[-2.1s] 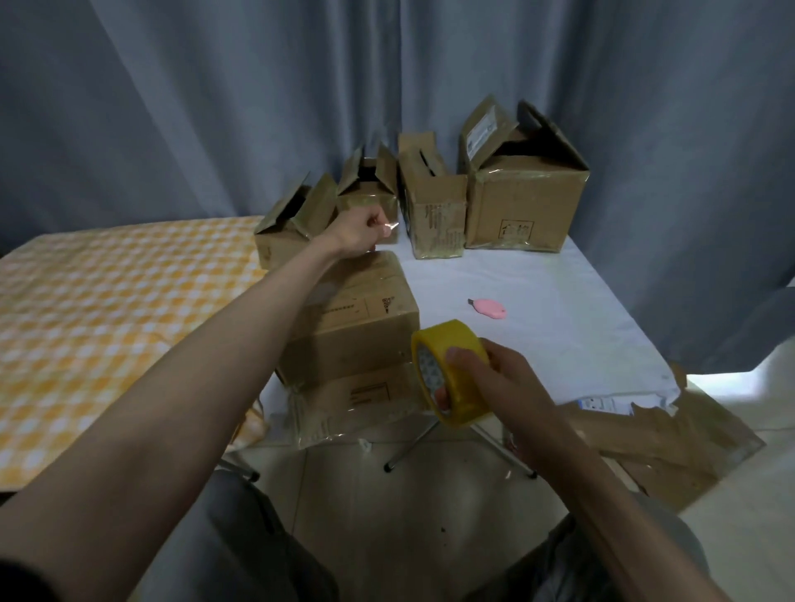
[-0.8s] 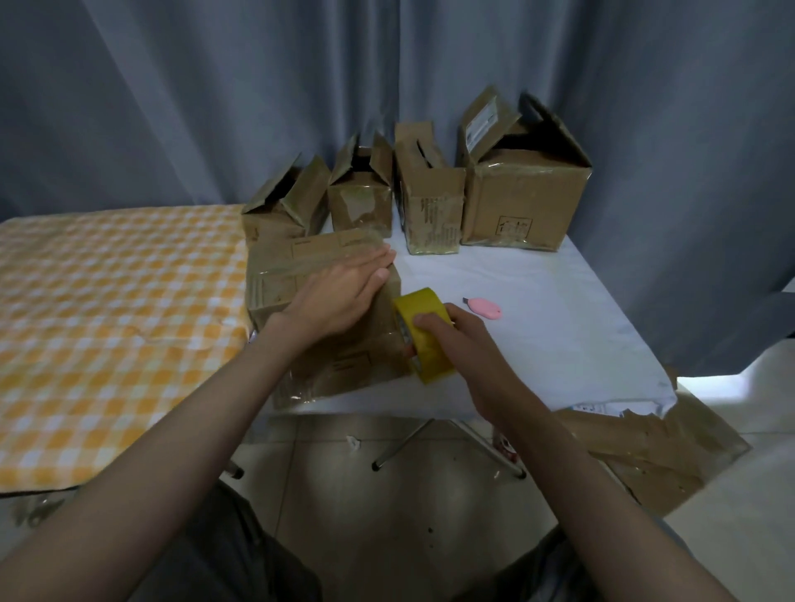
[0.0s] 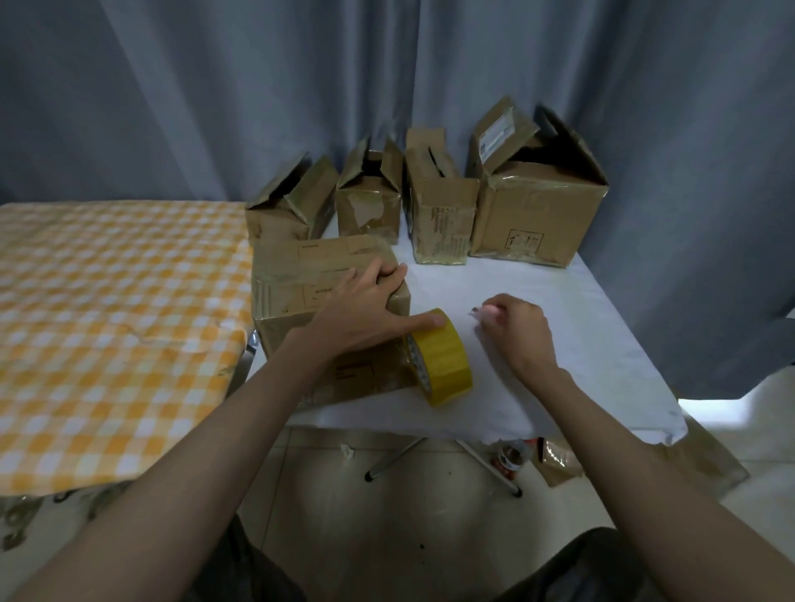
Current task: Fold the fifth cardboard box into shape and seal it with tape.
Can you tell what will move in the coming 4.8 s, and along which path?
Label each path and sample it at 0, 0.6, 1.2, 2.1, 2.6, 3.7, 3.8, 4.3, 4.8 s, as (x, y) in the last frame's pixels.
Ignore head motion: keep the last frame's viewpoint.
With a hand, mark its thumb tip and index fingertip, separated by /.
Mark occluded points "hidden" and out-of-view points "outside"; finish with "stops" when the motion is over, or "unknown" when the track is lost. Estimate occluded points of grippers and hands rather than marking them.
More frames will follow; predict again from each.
yellow packing tape roll: (439, 356) (436, 356) (437, 357) (457, 362) (462, 348) (479, 349) (491, 342) (508, 319) (460, 287)
small pink box cutter: (488, 313) (433, 298) hidden hidden hidden hidden hidden hidden hidden
left hand: (438, 318)/(403, 264) (437, 317)/(404, 260) (441, 317)/(405, 263) (416, 283)/(404, 275) (418, 311)/(408, 264) (458, 284)/(457, 294) (468, 267)/(463, 279) (474, 257)/(470, 243) (405, 303)/(399, 256)
right hand: (487, 310)/(485, 310) (432, 299)/(423, 297) (461, 324)/(466, 324) (446, 314)/(451, 313) (464, 296)/(459, 294) (457, 318)/(474, 287) (467, 303)/(481, 276) (485, 285)/(496, 270) (453, 308)/(442, 283)

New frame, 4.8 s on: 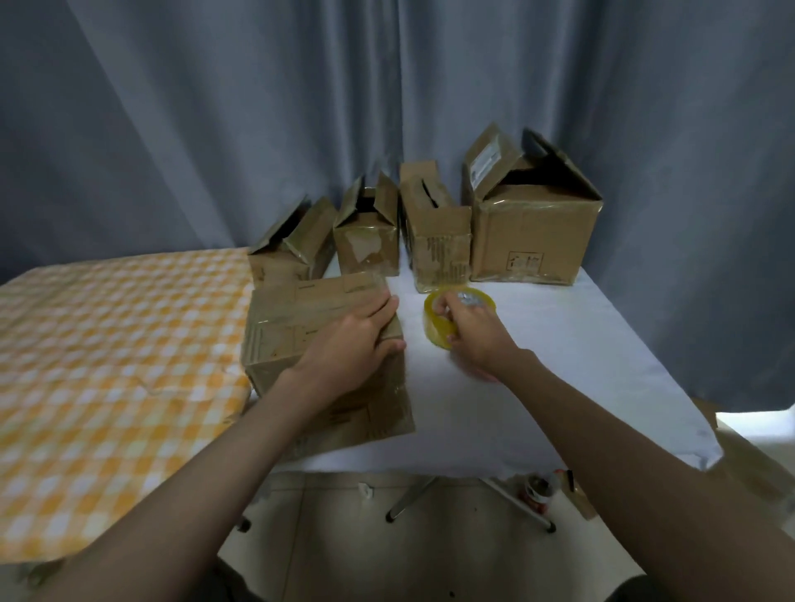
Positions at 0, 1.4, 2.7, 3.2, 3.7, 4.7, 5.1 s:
brown cardboard box with taped seams: (325, 355) (312, 360) (313, 367) (311, 371) (313, 374) (322, 362) (311, 348)
left hand: (404, 336)/(395, 289) (402, 335)/(387, 328) (401, 379)/(397, 318) (395, 379)/(392, 314) (392, 358)/(396, 319) (324, 290)/(324, 272) (307, 346)/(300, 293)
right hand: (456, 336)/(442, 312) (373, 281)/(376, 289) (397, 323)/(387, 309) (417, 379)/(389, 333) (415, 347)/(396, 339) (394, 312)/(397, 329) (380, 264)/(372, 274)

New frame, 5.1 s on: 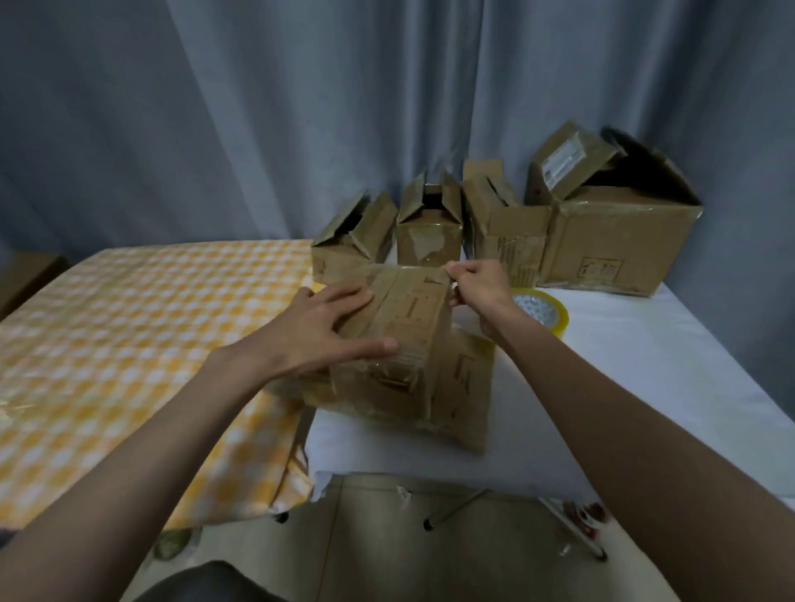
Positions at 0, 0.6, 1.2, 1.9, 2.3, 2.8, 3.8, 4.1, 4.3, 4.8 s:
brown cardboard box with taped seams: (388, 345) (392, 353) (406, 368) stops
yellow packing tape roll: (535, 318) (531, 308) (550, 382) (579, 454) (581, 489) (539, 491) (568, 416) (558, 403) (549, 413) (546, 420)
left hand: (389, 343)/(372, 287) (424, 370)/(369, 300) (500, 324)/(500, 282) (527, 356)/(529, 353) (458, 344)/(469, 348) (385, 346)/(395, 359) (338, 337)/(333, 356) (339, 349)/(335, 365) (337, 351)/(334, 366) (368, 337)/(331, 318)
right hand: (452, 262)/(442, 272) (525, 334)/(524, 309) (544, 375)/(534, 342) (540, 395)/(544, 396) (536, 388)/(546, 400) (500, 375)/(490, 370) (508, 324)/(548, 342) (493, 327)/(528, 341) (489, 342)/(514, 352) (488, 334)/(524, 370)

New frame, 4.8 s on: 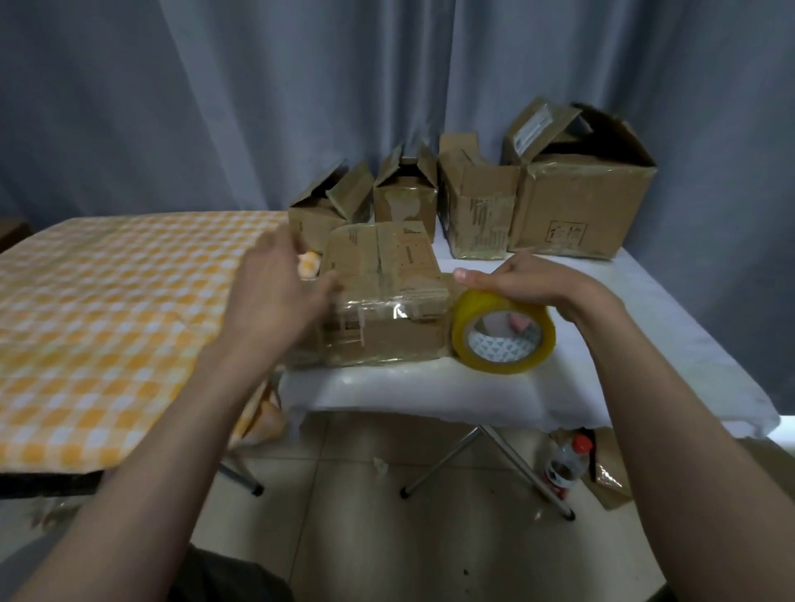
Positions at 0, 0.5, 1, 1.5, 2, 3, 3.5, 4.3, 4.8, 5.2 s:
yellow packing tape roll: (503, 330) (511, 324) (509, 328) (512, 329) (511, 330) (509, 329) (512, 334) (514, 327) (499, 330) (545, 318)
small pink box cutter: (519, 321) (528, 289) (535, 265) (520, 261) (494, 255) hidden hidden hidden (541, 337) (541, 337)
left hand: (339, 270)/(303, 254) (497, 280)/(418, 251) (486, 294)/(424, 273) (497, 293)/(420, 271) (496, 297)/(420, 276) (497, 297)/(420, 272) (498, 296)/(427, 279) (473, 255)/(461, 256) (487, 265)/(487, 266) (503, 252)/(501, 258)
right hand: (454, 268)/(490, 310) (522, 289)/(531, 297) (518, 259)/(532, 256) (503, 277)/(482, 262) (489, 264)/(474, 259) (518, 292)/(505, 290) (460, 292)/(458, 294) (506, 277)/(497, 275) (498, 288)/(505, 257) (519, 276)/(522, 271)

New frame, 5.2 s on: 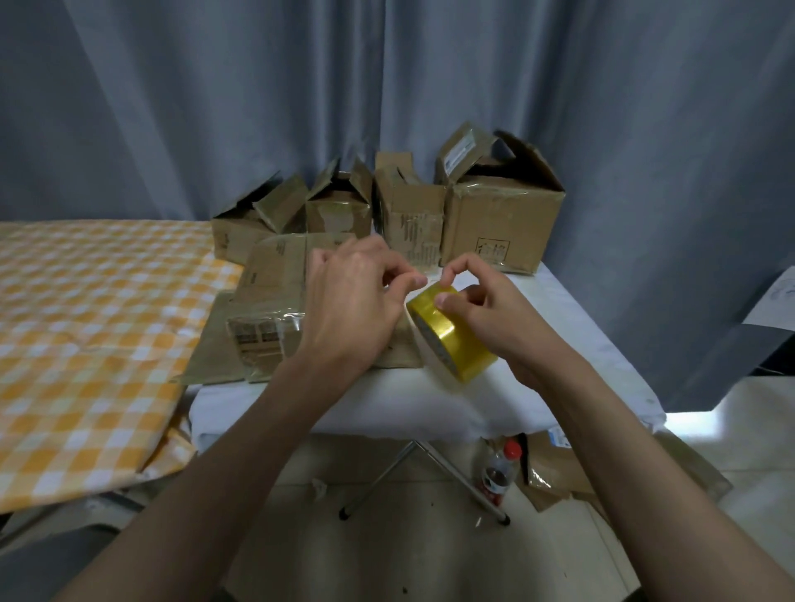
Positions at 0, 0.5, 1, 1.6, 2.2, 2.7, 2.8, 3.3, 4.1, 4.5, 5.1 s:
yellow packing tape roll: (452, 331) (460, 308) (494, 330) stops
left hand: (417, 267)/(417, 273) (415, 263)/(407, 255) (363, 270)/(368, 258) (298, 321)/(300, 281) (237, 303)/(223, 286) (218, 305)/(212, 353) (221, 304)/(226, 353) (245, 313)/(228, 307) (246, 320)/(226, 323) (309, 333)/(271, 313) (249, 331)/(251, 303)
right hand: (435, 290)/(438, 285) (458, 272)/(464, 259) (483, 334)/(477, 313) (365, 303)/(343, 300) (362, 296)/(358, 294) (364, 307)/(360, 302) (364, 306)/(360, 301) (360, 303)/(358, 299) (360, 326)/(361, 314) (314, 331)/(361, 306) (356, 327)/(367, 311)

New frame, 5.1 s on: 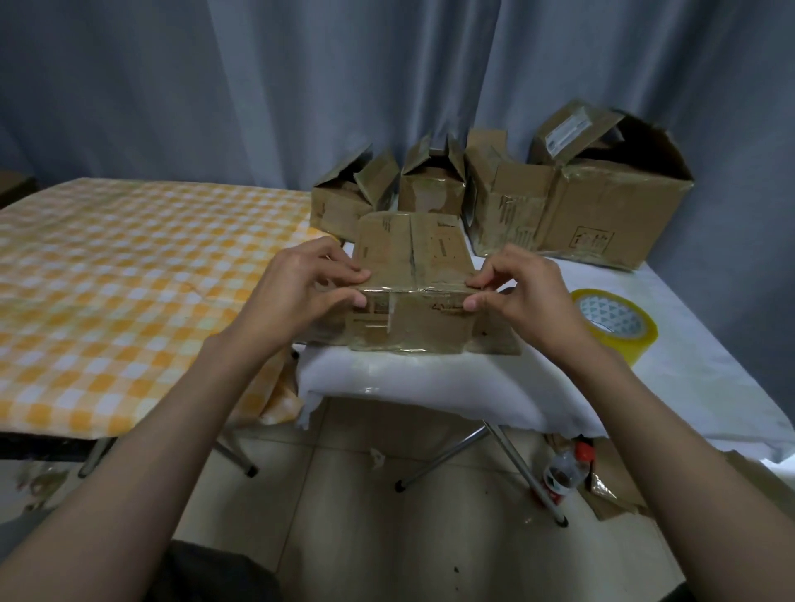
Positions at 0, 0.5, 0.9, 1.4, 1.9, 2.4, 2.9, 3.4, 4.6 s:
brown cardboard box with taped seams: (411, 283) (409, 281) (418, 281) (403, 301) (416, 266) (450, 177) (447, 279) (436, 284) (427, 262)
left hand: (364, 299)/(367, 271) (437, 293)/(441, 241) (425, 286)/(447, 253) (358, 239)/(311, 298) (328, 206)/(316, 262) (354, 162)/(355, 175) (382, 349)/(373, 319) (389, 253)/(332, 211) (428, 276)/(405, 230)
right hand: (464, 307)/(476, 291) (459, 302)/(470, 286) (485, 260)/(482, 255) (457, 219)/(462, 217) (497, 202)/(479, 219) (582, 147)/(546, 156) (516, 304)/(521, 291) (524, 258)/(538, 264) (462, 290)/(468, 241)

